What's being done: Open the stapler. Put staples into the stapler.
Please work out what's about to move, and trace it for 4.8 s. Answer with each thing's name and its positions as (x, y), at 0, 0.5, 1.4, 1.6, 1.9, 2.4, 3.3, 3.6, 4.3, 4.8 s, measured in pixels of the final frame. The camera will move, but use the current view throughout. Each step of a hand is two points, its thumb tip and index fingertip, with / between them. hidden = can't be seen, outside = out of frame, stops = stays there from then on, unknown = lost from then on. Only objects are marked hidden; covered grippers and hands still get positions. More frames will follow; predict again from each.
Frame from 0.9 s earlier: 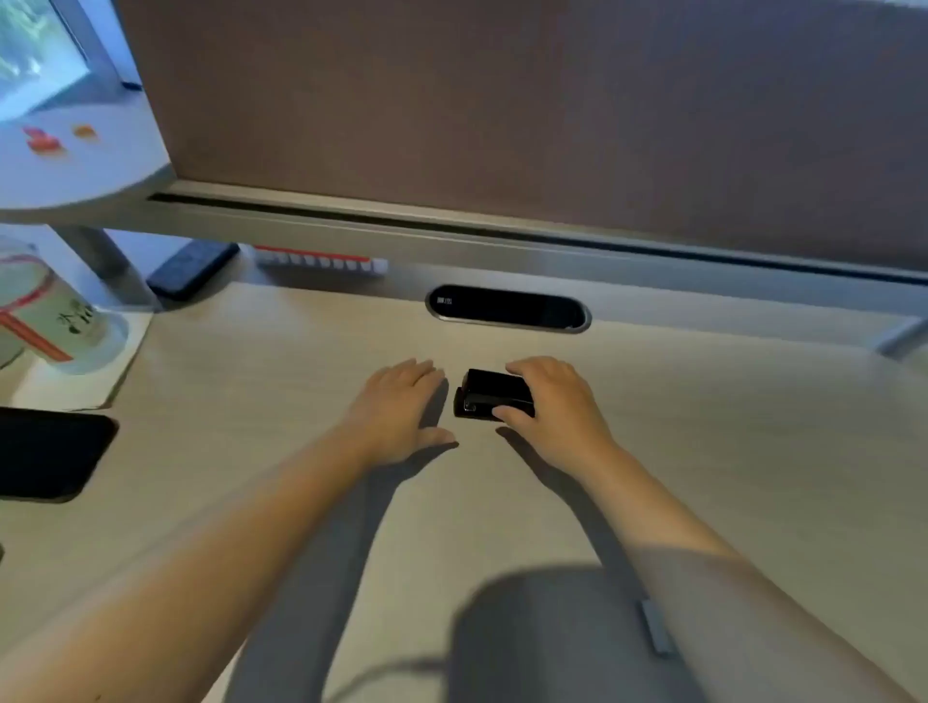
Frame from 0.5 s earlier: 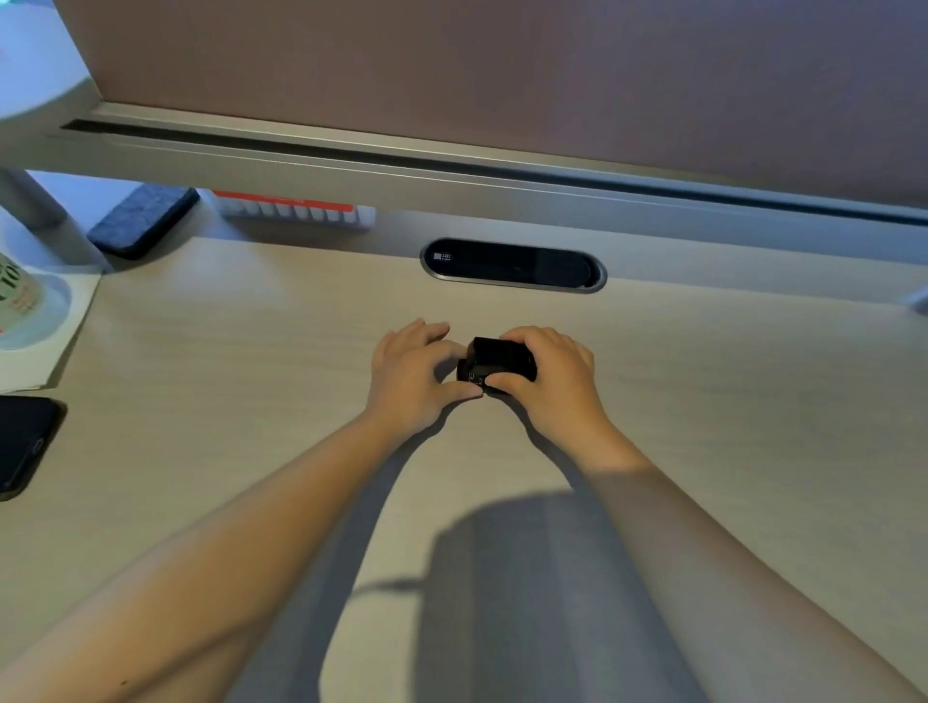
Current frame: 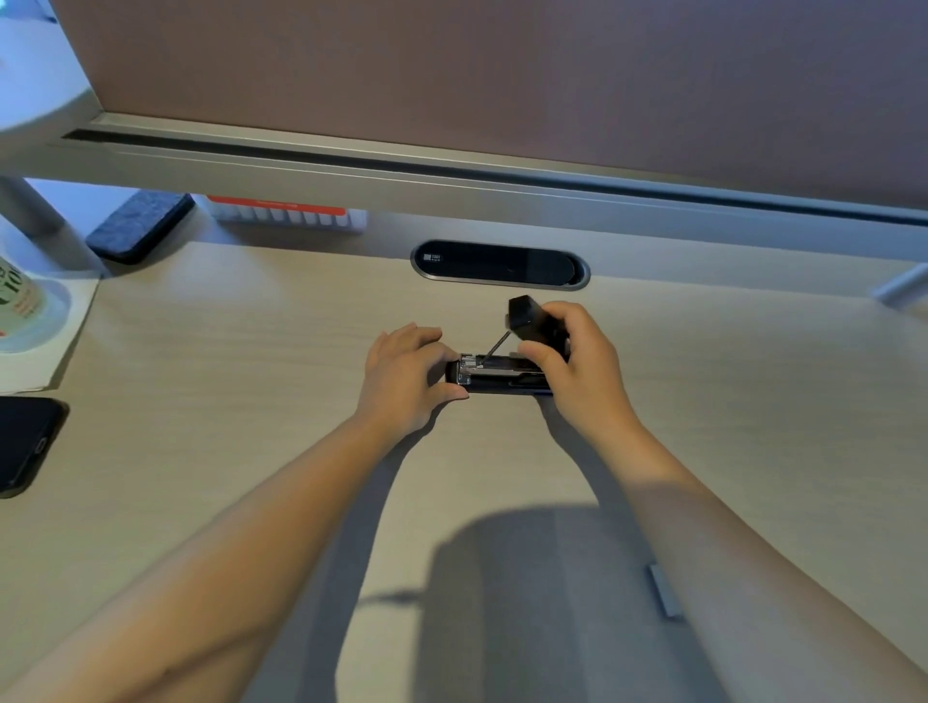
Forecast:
black stapler: (508, 373) (537, 400) (566, 439) (575, 469) (572, 523) outside outside outside outside outside
silver strip of staples: (666, 591) (666, 591) (666, 591) (667, 593) (646, 635) outside outside outside hidden hidden
left hand: (465, 389)/(455, 358) (467, 417)/(452, 385) (497, 458)/(484, 428) (507, 489)/(490, 451) (505, 548)/(485, 507) outside/(487, 675) outside/(496, 699) outside/(495, 697) outside/(491, 688) outside/(432, 654)
right hand: (520, 338)/(525, 311) (647, 352)/(669, 303) (625, 583)/(679, 515) (651, 594)/(671, 580) (654, 636)/(647, 610) outside outside outside outside outside/(689, 699)

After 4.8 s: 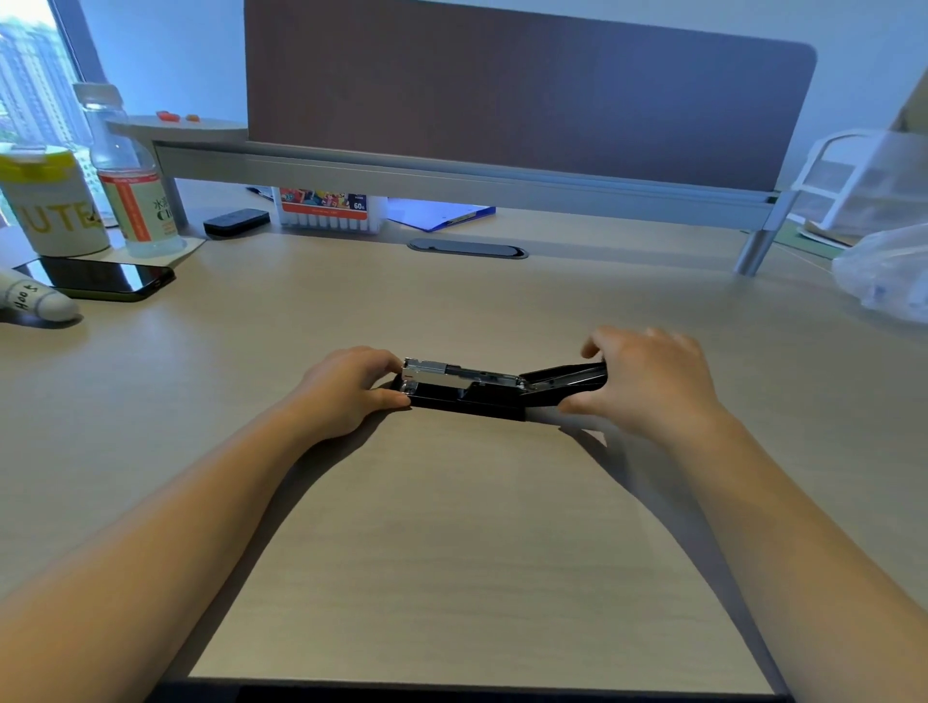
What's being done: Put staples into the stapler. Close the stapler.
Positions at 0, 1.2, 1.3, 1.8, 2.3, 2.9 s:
black stapler: (478, 393) (478, 377) (479, 380) (489, 385) (492, 383) (487, 302)
left hand: (411, 390)/(408, 368) (443, 395)/(437, 369) (442, 398)/(434, 347) (437, 397)/(453, 335) (440, 397)/(436, 336) (450, 315)/(442, 303)
right hand: (555, 390)/(580, 348) (463, 372)/(451, 323) (472, 376)/(467, 326) (514, 399)/(528, 354) (525, 406)/(533, 362) (511, 318)/(520, 290)

